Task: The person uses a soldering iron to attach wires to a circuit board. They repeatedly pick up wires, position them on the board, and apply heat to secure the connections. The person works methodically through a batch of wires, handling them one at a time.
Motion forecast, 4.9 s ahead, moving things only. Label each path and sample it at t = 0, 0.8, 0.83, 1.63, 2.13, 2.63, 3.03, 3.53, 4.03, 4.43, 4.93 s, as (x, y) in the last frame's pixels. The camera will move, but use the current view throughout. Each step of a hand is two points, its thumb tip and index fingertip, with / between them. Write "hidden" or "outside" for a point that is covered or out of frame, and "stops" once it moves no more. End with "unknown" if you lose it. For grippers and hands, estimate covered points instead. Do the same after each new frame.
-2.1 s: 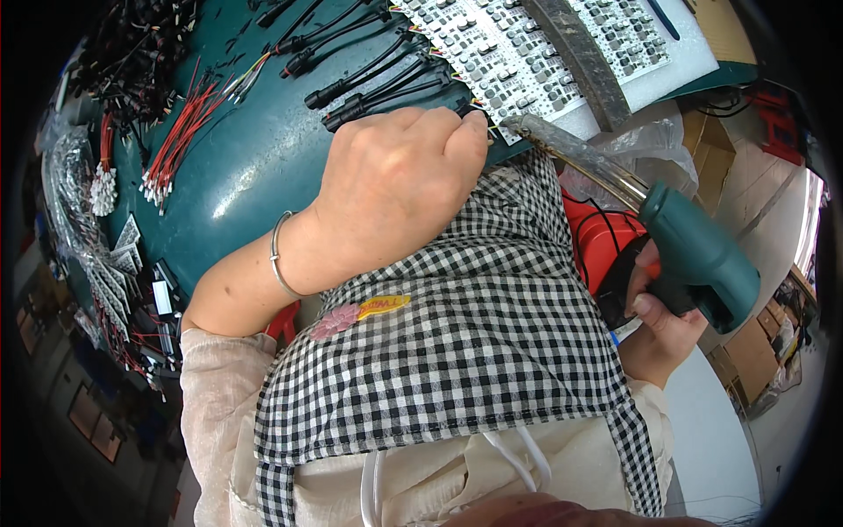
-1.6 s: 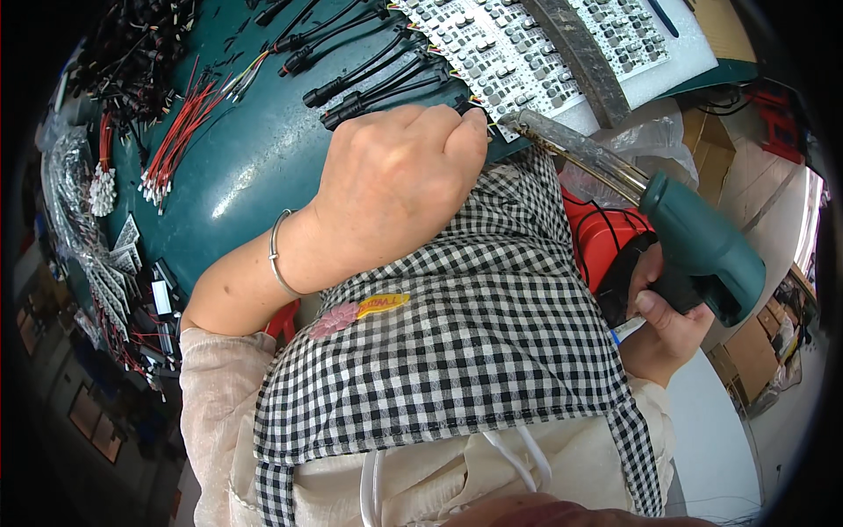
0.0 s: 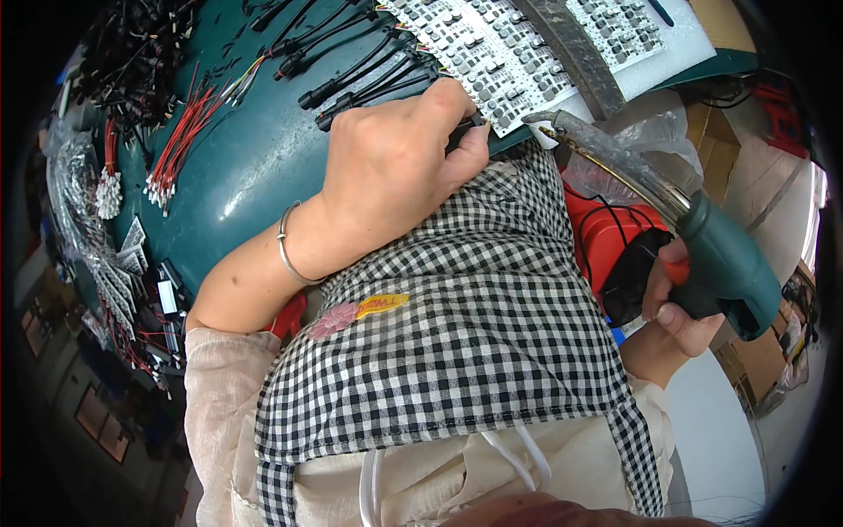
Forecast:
green soldering gun: (711, 244) (692, 245) (693, 245) (690, 244) (682, 238) (673, 237) (721, 236) (718, 234) (713, 240) (701, 243) (700, 245)
black connector cable: (460, 132) (462, 137) (462, 137) (464, 135) (466, 133) (467, 132) (469, 132) (436, 123) (441, 129) (444, 133) (449, 138)
right hand: (665, 309)/(676, 231) (637, 313)/(659, 243) (637, 313)/(658, 244) (635, 306)/(655, 246) (627, 303)/(653, 243) (621, 291)/(646, 239) (664, 305)/(678, 221) (663, 297)/(680, 218) (659, 303)/(673, 228) (647, 304)/(667, 234) (647, 303)/(668, 239)

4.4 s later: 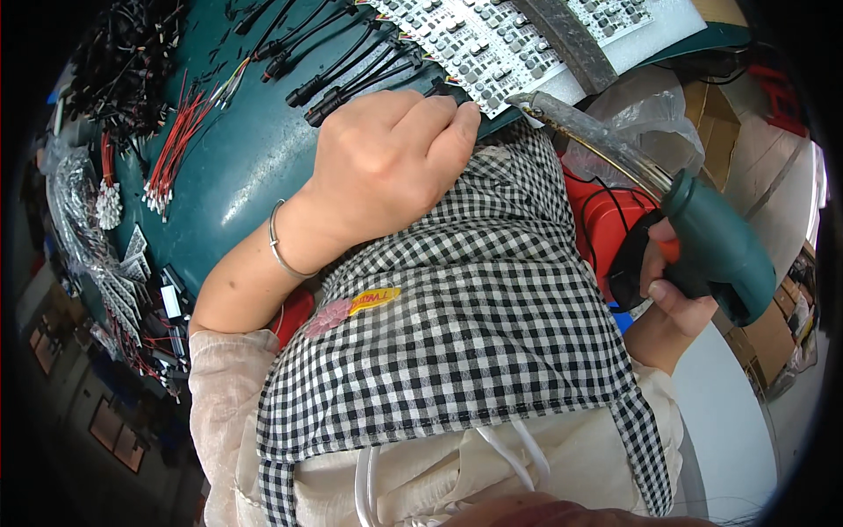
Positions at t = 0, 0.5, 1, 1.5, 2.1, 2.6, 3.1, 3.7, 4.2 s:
green soldering gun: (705, 221) (704, 223) (698, 220) (683, 219) (674, 219) (710, 210) (687, 212) (710, 206) (709, 198)
black connector cable: (432, 118) (439, 123) (449, 117) (454, 116) (460, 120) hidden hidden hidden hidden
left hand: (445, 129)/(474, 110) (462, 115)/(458, 103) (458, 108)/(455, 101) (459, 107)/(455, 102) (459, 109)/(459, 105) stops
right hand: (652, 286)/(669, 213) (651, 285)/(670, 218) (647, 283)/(665, 215) (634, 281)/(656, 216) (627, 277)/(646, 218) (653, 289)/(671, 207) (643, 280)/(661, 215) (660, 288)/(670, 206) (660, 279)/(666, 196)

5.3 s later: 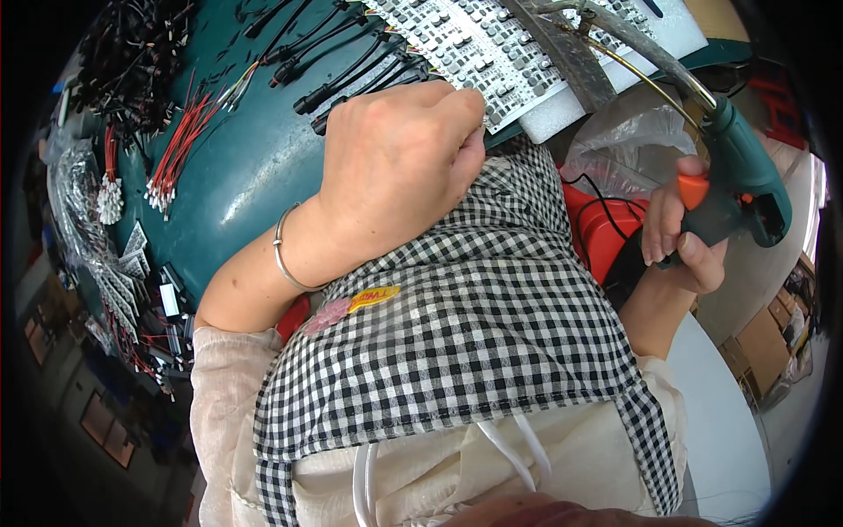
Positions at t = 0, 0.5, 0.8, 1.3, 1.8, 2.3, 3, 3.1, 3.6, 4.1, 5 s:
green soldering gun: (738, 158) (753, 153) (749, 94) hidden hidden hidden hidden hidden hidden hidden hidden
red and black wire with white plug: hidden hidden hidden hidden (191, 154) (234, 169) (242, 111) (257, 76) (418, 18) (413, 17) (412, 4)
black plastic housing: hidden hidden hidden hidden hidden outside outside outside outside (447, 1) (455, 11)
left hand: (464, 126)/(463, 125) (404, 164)/(410, 149) (371, 166)/(358, 160) (169, 175)/(161, 171) (164, 189)/(160, 191) (218, 199)/(204, 191) (239, 125)/(228, 116) (249, 93)/(253, 79) (390, 32)/(371, 29) (378, 54)/(361, 53) (398, 3)/outside
right hand: (692, 242)/(676, 144) (706, 228)/(697, 134) (708, 190)/(695, 89) (719, 81)/(728, 13) unknown

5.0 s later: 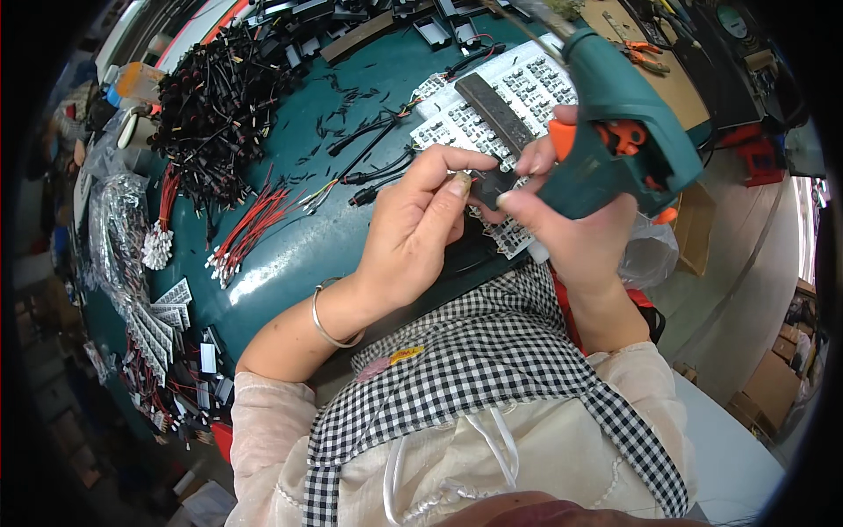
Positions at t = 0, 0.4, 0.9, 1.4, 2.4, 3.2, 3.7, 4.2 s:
green soldering gun: (616, 96) (601, 95) (601, 104) (543, 127) (558, 86) (596, 160) (578, 152) (567, 151)
red and black wire with white plug: (466, 178) (468, 190) (474, 196) (458, 187) (475, 189) (394, 153) (397, 150) (399, 148)
black plastic housing: (491, 187) (501, 204) (486, 214) hidden hidden hidden hidden hidden
left hand: (460, 179)/(485, 168) (453, 194)/(486, 170) (488, 206)/(477, 183) (454, 188)/(449, 183) (477, 188)/(474, 186) (404, 146)/(397, 150) stops
right hand: (502, 194)/(551, 109) (526, 212)/(551, 114) (492, 236)/(532, 126) (487, 233)/(512, 160) (504, 182)/(509, 154) (575, 230)/(583, 183) (548, 225)/(566, 190) (541, 231)/(557, 195)

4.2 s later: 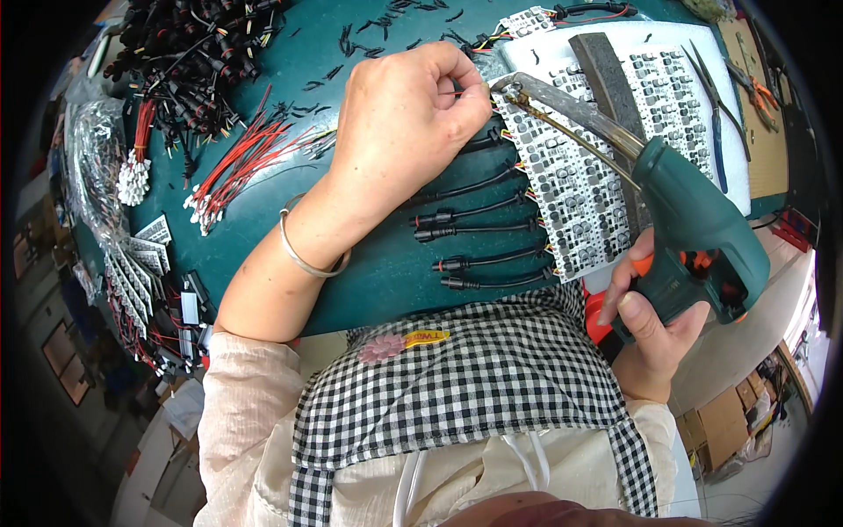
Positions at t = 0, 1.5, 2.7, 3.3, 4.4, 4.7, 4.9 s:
green soldering gun: (685, 200) (721, 212) (702, 202) (695, 198) hidden hidden hidden
red and black wire with white plug: (461, 91) (464, 87) hidden hidden hidden hidden (464, 121)
left hand: (477, 89)/(460, 91) (478, 84)/(465, 86) (485, 89)/(471, 94) (485, 88)/(470, 90) (475, 93)/(470, 87) (472, 98)/(459, 91) (445, 141)/(426, 134)
right hand: (622, 294)/(644, 231) (663, 301)/(677, 225) (649, 299)/(672, 230) (646, 297)/(679, 220) unknown

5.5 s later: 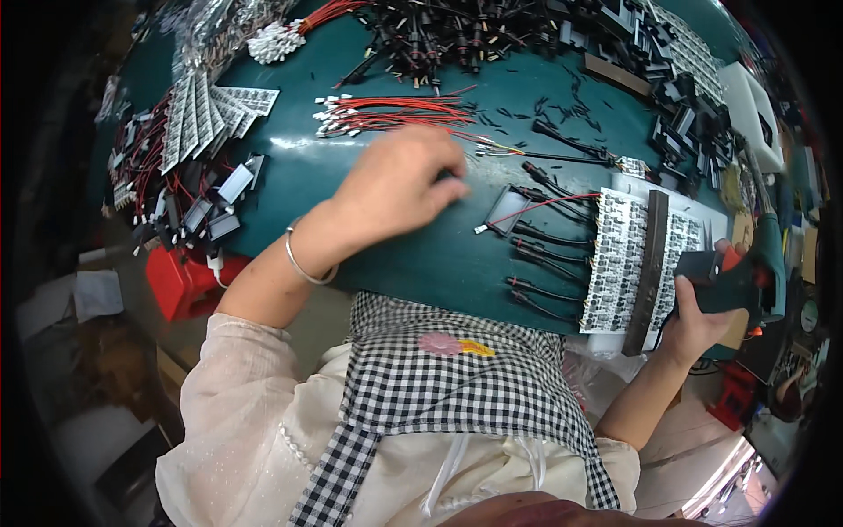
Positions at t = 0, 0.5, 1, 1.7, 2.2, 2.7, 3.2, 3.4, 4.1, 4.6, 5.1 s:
green soldering gun: (767, 257) (767, 290) (771, 317) (758, 301) (753, 289) (746, 298) (744, 293) (743, 292) (742, 290) (745, 295) (750, 304)
black plastic housings: (697, 267) (695, 312) (704, 313) (684, 312) (675, 301) (665, 305) stops
red and black wire with white plug: hidden (399, 102) (376, 106) (421, 189) (568, 226) (644, 287) stops
left hand: (455, 185)/(453, 172) (335, 106)/(331, 96) (313, 108)/(309, 103) (405, 193)/(401, 170) (556, 220)/(552, 220) (640, 285)/(633, 285) (640, 288)/(633, 286) (638, 285)/(630, 283) stops
right hand: (681, 273)/(736, 245) (694, 317)/(735, 277) (717, 310)/(749, 295) (701, 303)/(732, 281) (695, 296)/(725, 271) (690, 300)/(721, 278) (688, 298)/(719, 276) (687, 298)/(718, 276) (684, 299)/(716, 274) (684, 299)/(720, 277) (683, 303)/(726, 286)

